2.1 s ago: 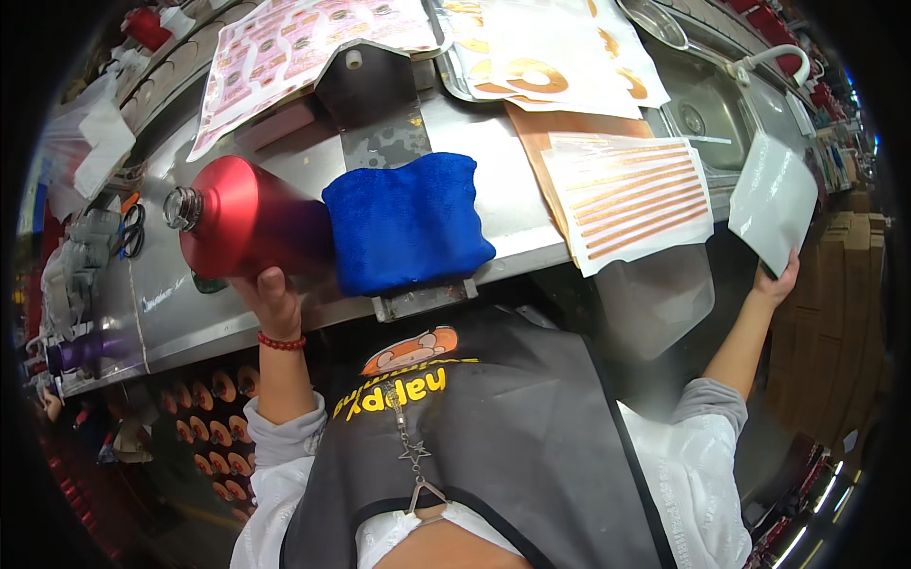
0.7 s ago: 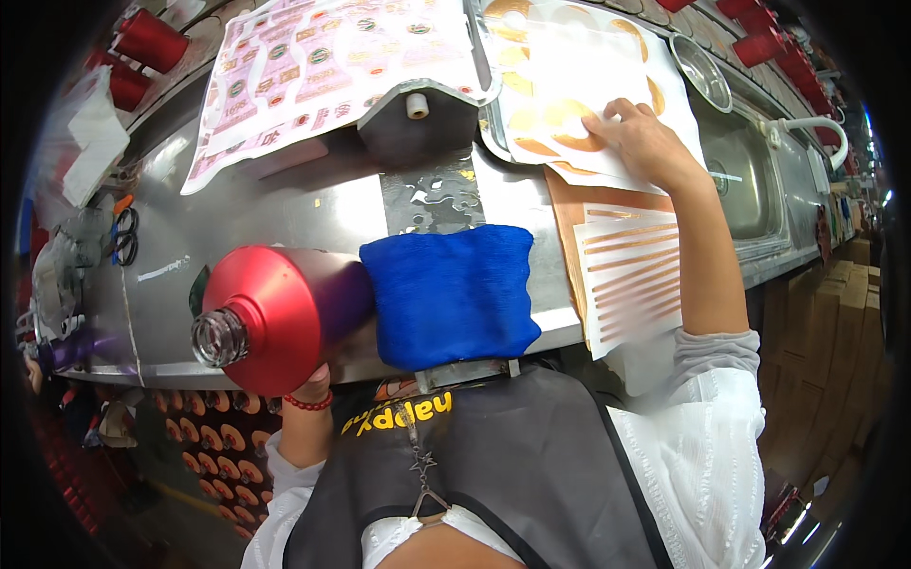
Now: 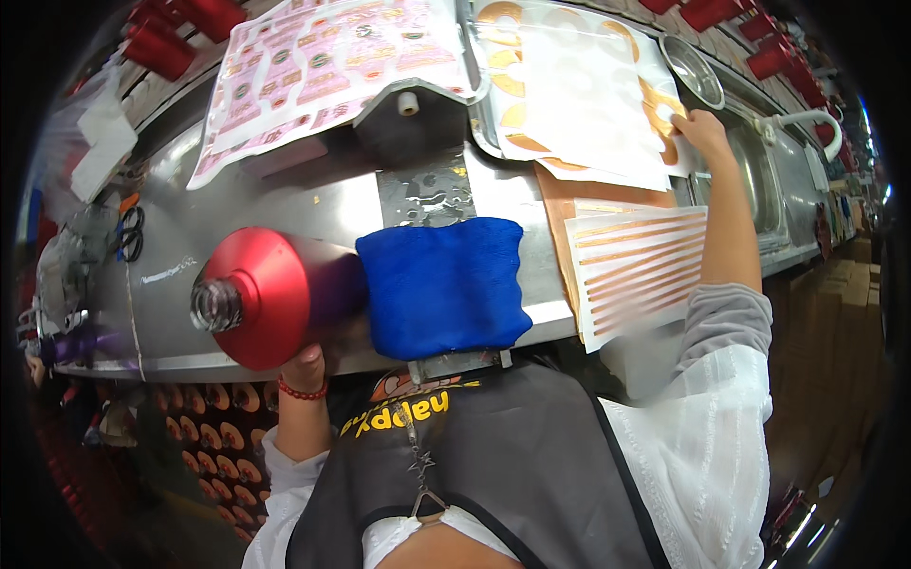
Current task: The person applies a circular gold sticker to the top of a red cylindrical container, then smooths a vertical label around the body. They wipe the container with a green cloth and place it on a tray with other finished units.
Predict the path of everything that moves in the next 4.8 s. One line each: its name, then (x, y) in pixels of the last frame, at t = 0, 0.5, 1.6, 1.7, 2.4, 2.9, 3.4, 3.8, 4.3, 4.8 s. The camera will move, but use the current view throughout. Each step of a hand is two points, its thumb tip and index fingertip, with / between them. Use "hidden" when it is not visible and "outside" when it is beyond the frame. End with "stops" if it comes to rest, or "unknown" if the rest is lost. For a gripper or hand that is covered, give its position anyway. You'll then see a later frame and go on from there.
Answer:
red bottle: (278, 296) (290, 275) (269, 282) (267, 282) (265, 268) (270, 259) stops
gold ring sticker: (660, 111) (587, 24) (320, 253) (319, 254) (310, 237) (314, 230) (312, 230) (312, 229) (309, 235) (311, 239)
left hand: (320, 353)/(280, 288) (278, 368)/(227, 236) (263, 317)/(230, 218) (266, 322)/(224, 216) (238, 292)/(225, 199) (235, 283)/(225, 194) (228, 295)/(229, 191) (227, 277)/(227, 191) (230, 275)/(226, 193) (216, 273)/(230, 187)
right hand: (673, 120)/(683, 128) (595, 32)/(596, 46) (293, 231)/(321, 238) (289, 225)/(319, 241) (294, 226)/(287, 196) (306, 229)/(295, 173) (299, 228)/(295, 176) (297, 223)/(289, 180) (276, 241)/(285, 187) (283, 242)/(289, 187)

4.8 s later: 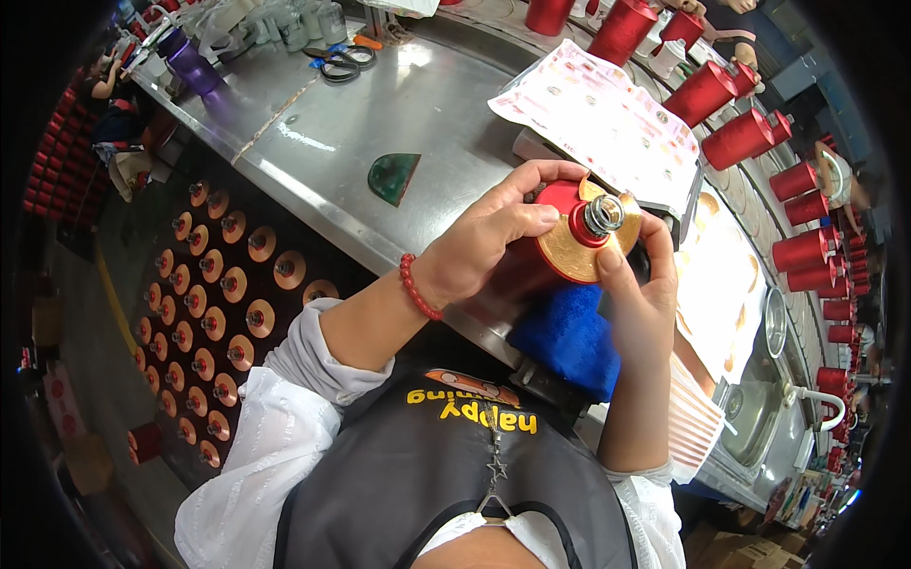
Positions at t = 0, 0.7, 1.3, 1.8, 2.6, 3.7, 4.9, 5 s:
red bottle: (569, 242) (570, 234) (571, 234) (566, 226) (563, 223) (563, 228) (552, 225) (552, 228)
gold ring sticker: (576, 253) (594, 245) (584, 248) (569, 226) (568, 222) (570, 239) (550, 235) (550, 238)
green scraper: (638, 263) (626, 279) (599, 302) (601, 291) stops
left hand: (553, 213)/(579, 172) (552, 295)/(573, 266) (563, 303)/(580, 290) (562, 301)/(567, 288) (554, 289)/(576, 288) (558, 277)/(543, 224) (553, 251)/(530, 179) (550, 251)/(530, 181)
right hand: (601, 249)/(612, 218) (592, 256)/(614, 230) (612, 240)/(614, 226) (598, 227)/(604, 236) (599, 228)/(605, 207) (605, 227)/(608, 199) (588, 229)/(600, 235) (590, 230)/(600, 234)

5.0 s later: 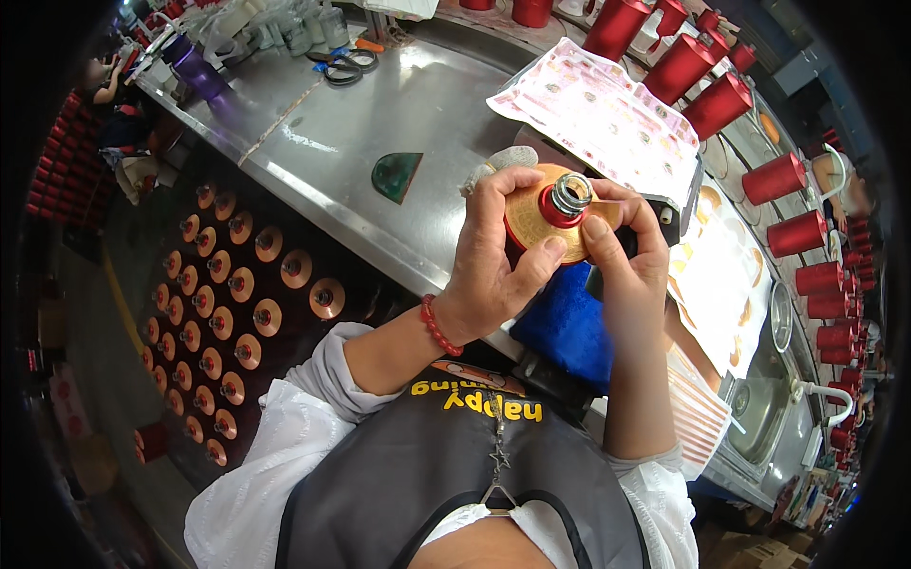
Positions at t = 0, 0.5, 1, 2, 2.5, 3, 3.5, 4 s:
red bottle: (551, 219) (530, 227) (528, 203) (517, 207) (522, 201) (521, 206) (520, 197) (518, 195)
gold ring sticker: (549, 229) (540, 225) (534, 206) (524, 208) (513, 189) (524, 211) (523, 203) (520, 202)
green scraper: (596, 282) (600, 281) hidden hidden hidden (579, 229) (604, 214) (608, 191)
left hand: (549, 242)/(528, 174) (527, 220)/(513, 145) (538, 220)/(519, 142) (516, 215)/(509, 151) (531, 264)/(566, 255) (545, 260)/(499, 132) (536, 257)/(498, 131) (531, 252)/(499, 135)
right hand: (587, 220)/(598, 225) (607, 226)/(585, 205) (580, 216)/(576, 185) (559, 215)/(563, 173) (576, 220)/(564, 177) (599, 245)/(592, 210) (603, 198)/(610, 189) (594, 171)/(605, 153)

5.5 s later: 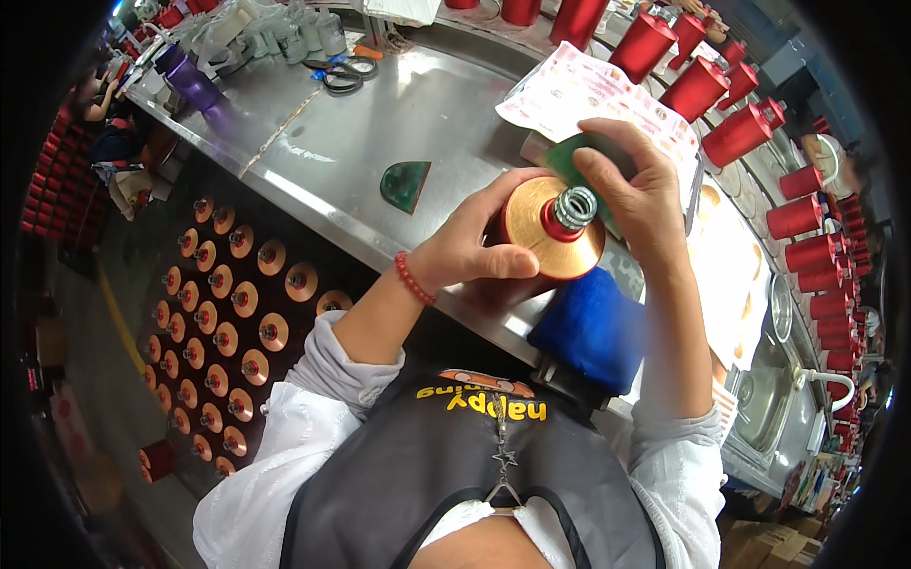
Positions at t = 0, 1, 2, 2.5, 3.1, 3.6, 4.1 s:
green scraper: (585, 162) (572, 172) (547, 157) (548, 155) (597, 177) (589, 182) (603, 202)
left hand: (538, 270)/(547, 176) (530, 278)/(535, 182) (525, 255)/(544, 187) (535, 262)/(535, 185) (528, 265)/(526, 160) (538, 267)/(537, 211) (559, 302)/(521, 173)
right hand: (587, 158)/(587, 130) (577, 169)/(574, 145) (542, 156)/(538, 131) (529, 147)/(521, 124) (589, 152)/(590, 138) (592, 165)/(587, 154) (613, 186)/(617, 175)

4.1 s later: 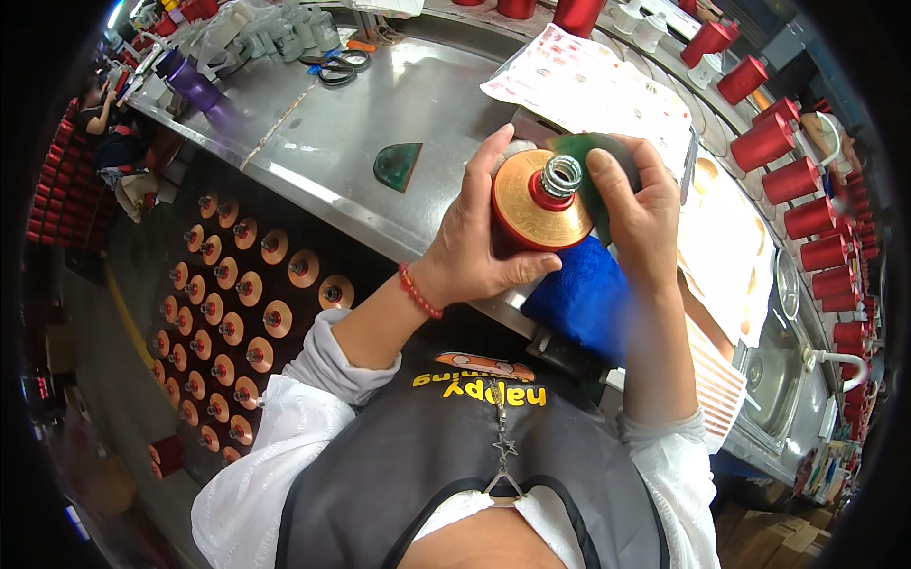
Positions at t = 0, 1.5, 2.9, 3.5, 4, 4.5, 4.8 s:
red bottle: (539, 206) (540, 207) (615, 250) (613, 234) (615, 238) (606, 241) (606, 243)
green scraper: (594, 171) (583, 129) hidden hidden hidden (805, 248) (800, 297)
pink printed label with gold lettering: hidden hidden hidden (676, 118) (705, 121) (733, 250) (730, 306)
left hand: (553, 272)/(507, 147) (546, 271)/(523, 149) (638, 224)/(599, 177) (626, 232)/(591, 175) (594, 305)/(585, 198) (573, 325)/(588, 211) (573, 335)/(585, 211)
right hand: (601, 153)/(607, 143) (574, 133)/(584, 117) (701, 182)/(692, 162) (674, 112)/(685, 117) (721, 116)/(730, 117) (781, 245)/(785, 233) (763, 313)/(777, 313)

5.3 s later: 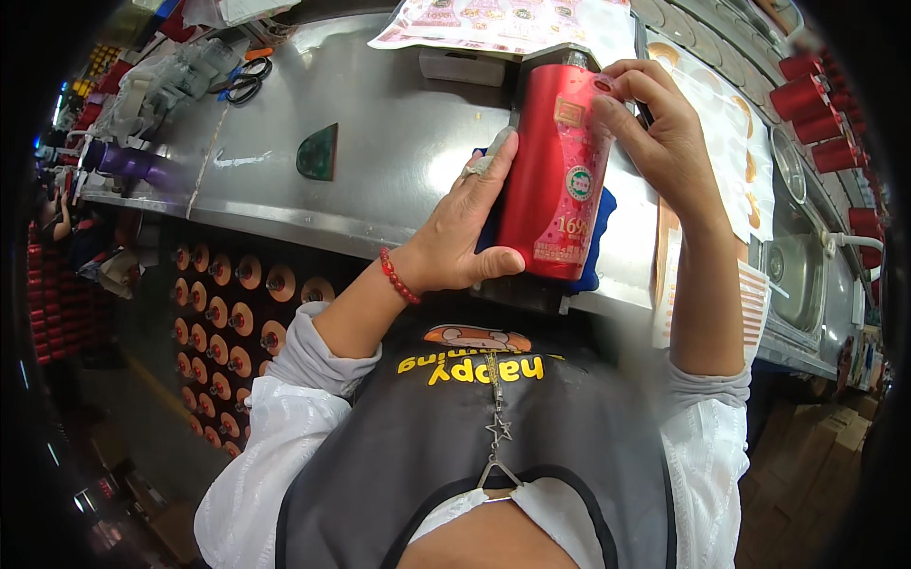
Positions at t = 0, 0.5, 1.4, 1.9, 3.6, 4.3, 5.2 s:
left hand: (523, 271)/(510, 138) (554, 251)/(579, 164) (571, 189)/(577, 96) (564, 202)/(572, 107) (553, 243)/(579, 118) (550, 243)/(571, 119) (540, 261)/(577, 119)
right hand: (595, 102)/(607, 102) (584, 101)/(602, 101) (578, 160)/(589, 104) (590, 170)/(616, 105) (575, 208)/(594, 128) (569, 232)/(592, 135) (570, 270)/(602, 135)

